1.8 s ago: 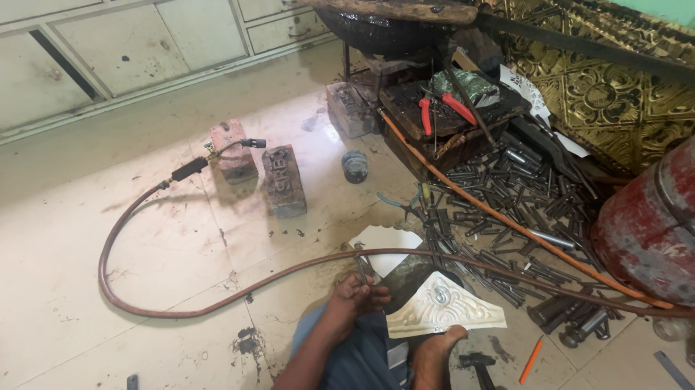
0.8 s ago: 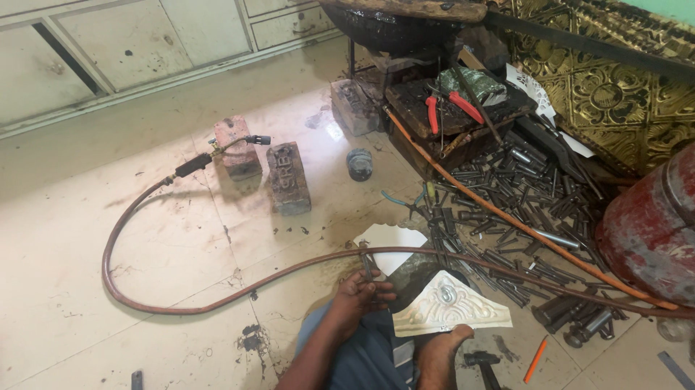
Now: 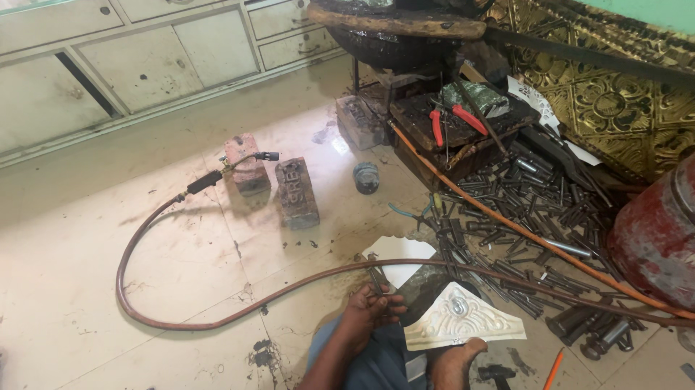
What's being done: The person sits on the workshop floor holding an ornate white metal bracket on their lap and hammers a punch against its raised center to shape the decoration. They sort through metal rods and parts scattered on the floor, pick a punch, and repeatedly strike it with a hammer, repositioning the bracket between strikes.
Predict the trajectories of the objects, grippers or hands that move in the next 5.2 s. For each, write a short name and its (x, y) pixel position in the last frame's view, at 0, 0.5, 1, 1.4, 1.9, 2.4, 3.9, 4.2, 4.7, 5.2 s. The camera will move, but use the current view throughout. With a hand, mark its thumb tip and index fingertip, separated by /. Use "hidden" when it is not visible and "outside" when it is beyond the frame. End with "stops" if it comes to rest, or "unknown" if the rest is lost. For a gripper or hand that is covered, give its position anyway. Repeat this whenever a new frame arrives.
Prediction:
hammer with dark handle: (500, 379) (500, 380) (500, 381) (501, 383) (502, 387) outside outside outside outside outside
thick steel punch: (377, 281) (377, 283) (377, 282) (378, 282) (379, 282) (379, 279) (373, 282) (369, 293) (380, 278) (447, 275)
left hand: (386, 299)/(387, 290) (386, 299)/(387, 290) (386, 299)/(388, 291) (387, 298)/(388, 291) (387, 297)/(388, 289) (383, 293)/(389, 286) (380, 298)/(383, 291) (378, 311)/(376, 306) (396, 292)/(394, 282) (454, 298)/(452, 287)
right hand: (477, 331)/(460, 308) (482, 332)/(463, 303) (480, 332)/(462, 304) (480, 331)/(464, 304) (471, 325)/(460, 303) (491, 362)/(489, 350) outside outside outside outside

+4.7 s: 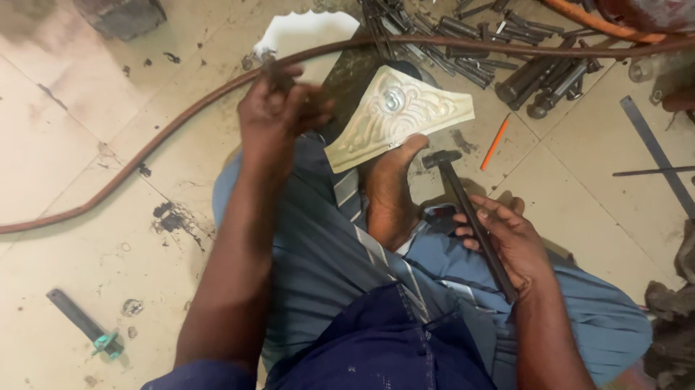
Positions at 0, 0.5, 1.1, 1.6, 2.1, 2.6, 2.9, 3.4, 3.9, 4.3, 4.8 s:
hammer with dark handle: (465, 206) (484, 213) (542, 136) (527, 129) (533, 121) (469, 127) (492, 122) (474, 123) (499, 123) (542, 120) (530, 122)
thick steel punch: (274, 76) (371, 46) (396, 67) (400, 78) (406, 76) (407, 80) (408, 80) (411, 81) (411, 84) (396, 72) (403, 79)
left hand: (301, 90)/(296, 77) (383, 80)/(380, 63) (397, 87)/(394, 72) (399, 95)/(396, 76) (398, 97)/(398, 78) (397, 95)/(401, 83) (400, 98)/(400, 87) (400, 98)/(399, 87) (399, 100)/(398, 85) (398, 87)/(390, 74) (399, 95)/(396, 88)
right hand: (483, 212)/(470, 199) (488, 250)/(500, 220) (522, 242)/(558, 197) (514, 232)/(545, 193) (517, 226)/(554, 184) (478, 214)/(495, 175) (488, 200)/(509, 162) (490, 201)/(507, 162) (487, 206)/(502, 169) (526, 210)/(549, 173) (516, 210)/(541, 170)

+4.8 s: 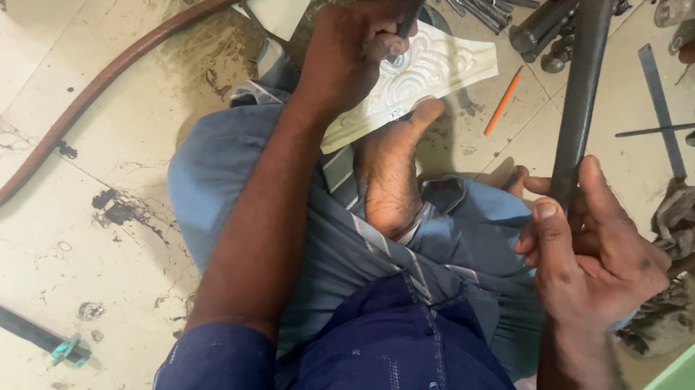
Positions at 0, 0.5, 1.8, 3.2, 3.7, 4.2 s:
hammer with dark handle: (581, 92) (504, 91) (569, 109) (521, 98) (572, 105) (553, 97)
thick steel punch: (408, 19) (413, 24) (412, 30) (417, 33) (413, 38) (416, 32)
left hand: (402, 42)/(399, 31) (404, 47)/(398, 31) (400, 49)/(412, 34) (402, 49)/(412, 35) (405, 49)/(411, 41) (410, 50)/(407, 42)
right hand: (547, 200)/(587, 155) (511, 198)/(535, 156) (531, 194)/(578, 145) (531, 182)/(558, 138) (541, 171)/(571, 123) (537, 173)/(560, 129)

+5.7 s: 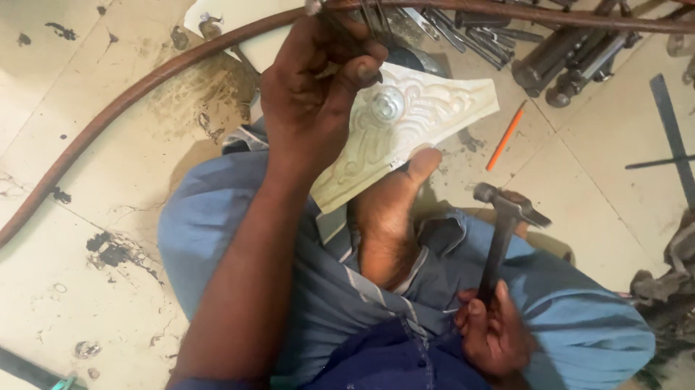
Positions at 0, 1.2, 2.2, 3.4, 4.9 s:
hammer with dark handle: (501, 238) (506, 238) (504, 233) (503, 230) (532, 138)
thick steel punch: (342, 35) (294, 23) (329, 40) (324, 37) (396, 72)
left hand: (373, 58)/(357, 39) (317, 18)/outside (366, 45)/(348, 21) (359, 47)/(347, 16) (399, 88)/(390, 82)
right hand: (477, 306)/(500, 282) (476, 301)/(503, 278) (476, 297)/(501, 273) (475, 295)/(500, 271) (551, 230)/(576, 173)

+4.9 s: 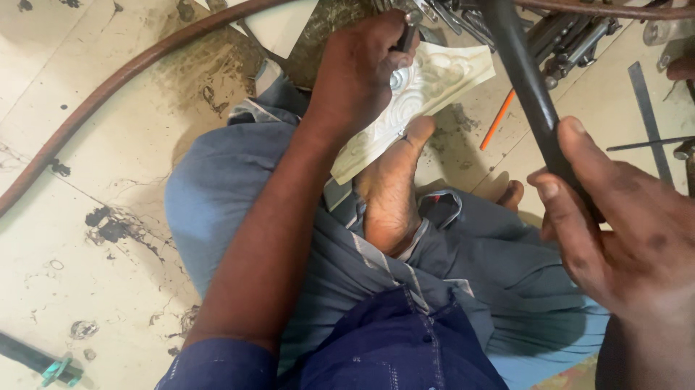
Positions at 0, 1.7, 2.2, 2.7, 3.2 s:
hammer with dark handle: (532, 92) (538, 161) (520, 168) (517, 171) (523, 174)
thick steel punch: (407, 32) hidden (206, 79) stops
thin steel punch: hidden (255, 41) (249, 28) (264, 31) (397, 10)
left hand: (404, 57)/(397, 50) (180, 15)/(172, 21) (304, 62)/(301, 64) (241, 3)/(245, 9) (399, 31)/(400, 15)
right hand: (549, 178)/(572, 120) (523, 238)/(543, 209) (507, 235)/(523, 206) (503, 236)/(519, 209) (507, 242)/(524, 216)

